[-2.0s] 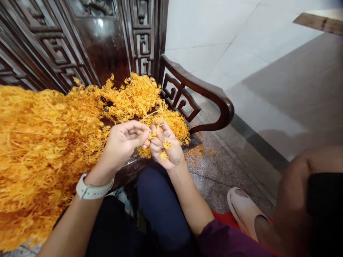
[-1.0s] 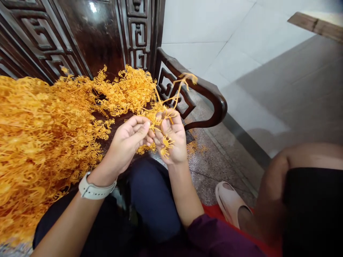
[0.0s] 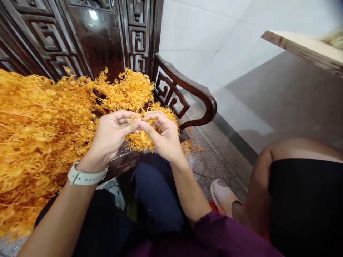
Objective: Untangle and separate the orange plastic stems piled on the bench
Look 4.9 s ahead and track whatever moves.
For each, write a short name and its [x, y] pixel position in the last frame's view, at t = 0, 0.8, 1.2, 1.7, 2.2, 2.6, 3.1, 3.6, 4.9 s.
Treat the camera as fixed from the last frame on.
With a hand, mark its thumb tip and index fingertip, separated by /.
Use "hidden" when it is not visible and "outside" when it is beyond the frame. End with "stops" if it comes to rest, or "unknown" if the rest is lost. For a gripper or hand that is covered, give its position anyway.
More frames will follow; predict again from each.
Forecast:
orange plastic branching stem: [140, 120] [146, 125] [159, 115] [155, 111] [152, 118] [142, 118] [140, 117] [141, 118] [155, 110]
left hand: [149, 122]/[138, 118] [149, 139]/[142, 135] [144, 131]/[143, 133] [144, 125]/[146, 122] [152, 118]/[147, 127] [142, 117]/[135, 120] [144, 118]/[137, 124] [144, 118]/[136, 129] [149, 116]/[155, 114]
right hand: [139, 124]/[142, 123] [151, 132]/[151, 139] [163, 111]/[160, 115] [156, 115]/[162, 114] [148, 121]/[153, 118] [142, 123]/[145, 116] [145, 120]/[145, 119] [142, 123]/[142, 124] [158, 117]/[155, 111]

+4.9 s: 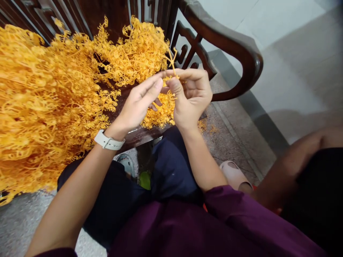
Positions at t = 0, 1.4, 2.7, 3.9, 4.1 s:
orange plastic branching stem: [170, 73] [159, 82] [110, 77] [59, 56] [89, 61]
left hand: [161, 82]/[169, 80] [156, 100]/[145, 109] [106, 58]/[100, 62] [48, 42]/[48, 43] [88, 48]/[86, 54]
right hand: [174, 81]/[170, 74] [149, 132]/[150, 128] [137, 107]/[137, 105] [151, 93]/[151, 92] [159, 90]/[157, 89]

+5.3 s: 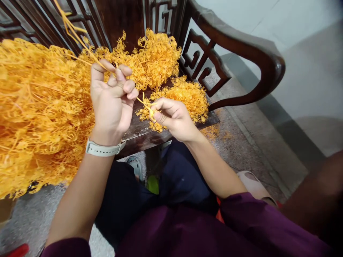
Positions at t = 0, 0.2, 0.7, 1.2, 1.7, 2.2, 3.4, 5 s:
orange plastic branching stem: [105, 68] [101, 61] [107, 45] [137, 51] [149, 90] [214, 126] hidden hidden
left hand: [129, 76]/[111, 70] [133, 69]/[108, 66] [113, 80]/[109, 64] [132, 89]/[138, 85] [133, 96]/[140, 92] [195, 137]/[190, 142] [136, 96]/[135, 97] [132, 73]/[133, 82]
right hand: [149, 114]/[152, 118] [142, 127]/[147, 130] [165, 107]/[162, 105] [166, 109]/[165, 95] [184, 123]/[180, 118] [205, 133]/[199, 134] [153, 86]/[148, 73] [146, 84]/[143, 59]

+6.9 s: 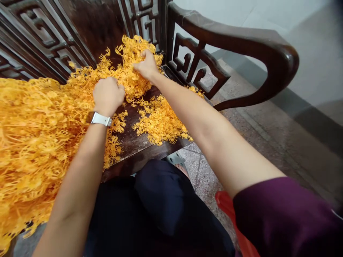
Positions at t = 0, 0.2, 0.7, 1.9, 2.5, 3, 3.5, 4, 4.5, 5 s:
orange plastic flowering stem: hidden hidden hidden [113, 79] [109, 65] [107, 79] [106, 102] [102, 145] [155, 223] [150, 187]
left hand: [121, 85]/[116, 90] [113, 88]/[114, 89] [106, 85]/[103, 88] [112, 93]/[111, 94] [105, 65]/[104, 75] unknown
right hand: [124, 67]/[137, 65] [132, 70]/[144, 63] [134, 76]/[130, 69] [128, 66]/[130, 58] [124, 71]/[128, 69] [142, 91]/[141, 78] [126, 73]/[129, 79] [179, 158]/[180, 146] [162, 246]/[153, 212] [156, 171]/[163, 166]

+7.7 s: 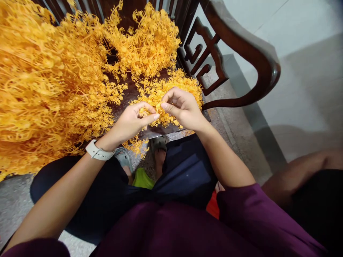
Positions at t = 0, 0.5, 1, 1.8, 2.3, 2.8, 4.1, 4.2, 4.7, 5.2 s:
orange plastic flowering stem: [140, 131] [142, 133] [143, 135] [139, 131] [136, 129] [134, 131] [132, 128] [131, 125] [138, 127] [133, 122]
left hand: [162, 118]/[156, 116] [157, 118]/[155, 123] [159, 123]/[157, 127] [154, 112]/[150, 116] [149, 115]/[148, 117] [147, 111]/[144, 115] [141, 110]/[133, 106] [141, 111]/[131, 108] [137, 116]/[125, 114] [133, 109]/[121, 104]
right hand: [159, 105]/[164, 107] [153, 112]/[154, 110] [162, 97]/[162, 86] [166, 73]/[164, 74] [142, 101]/[149, 110] [154, 72]/[161, 82] [144, 95]/[147, 103] [144, 92]/[148, 103] [153, 98]/[157, 111] [170, 73]/[168, 75]

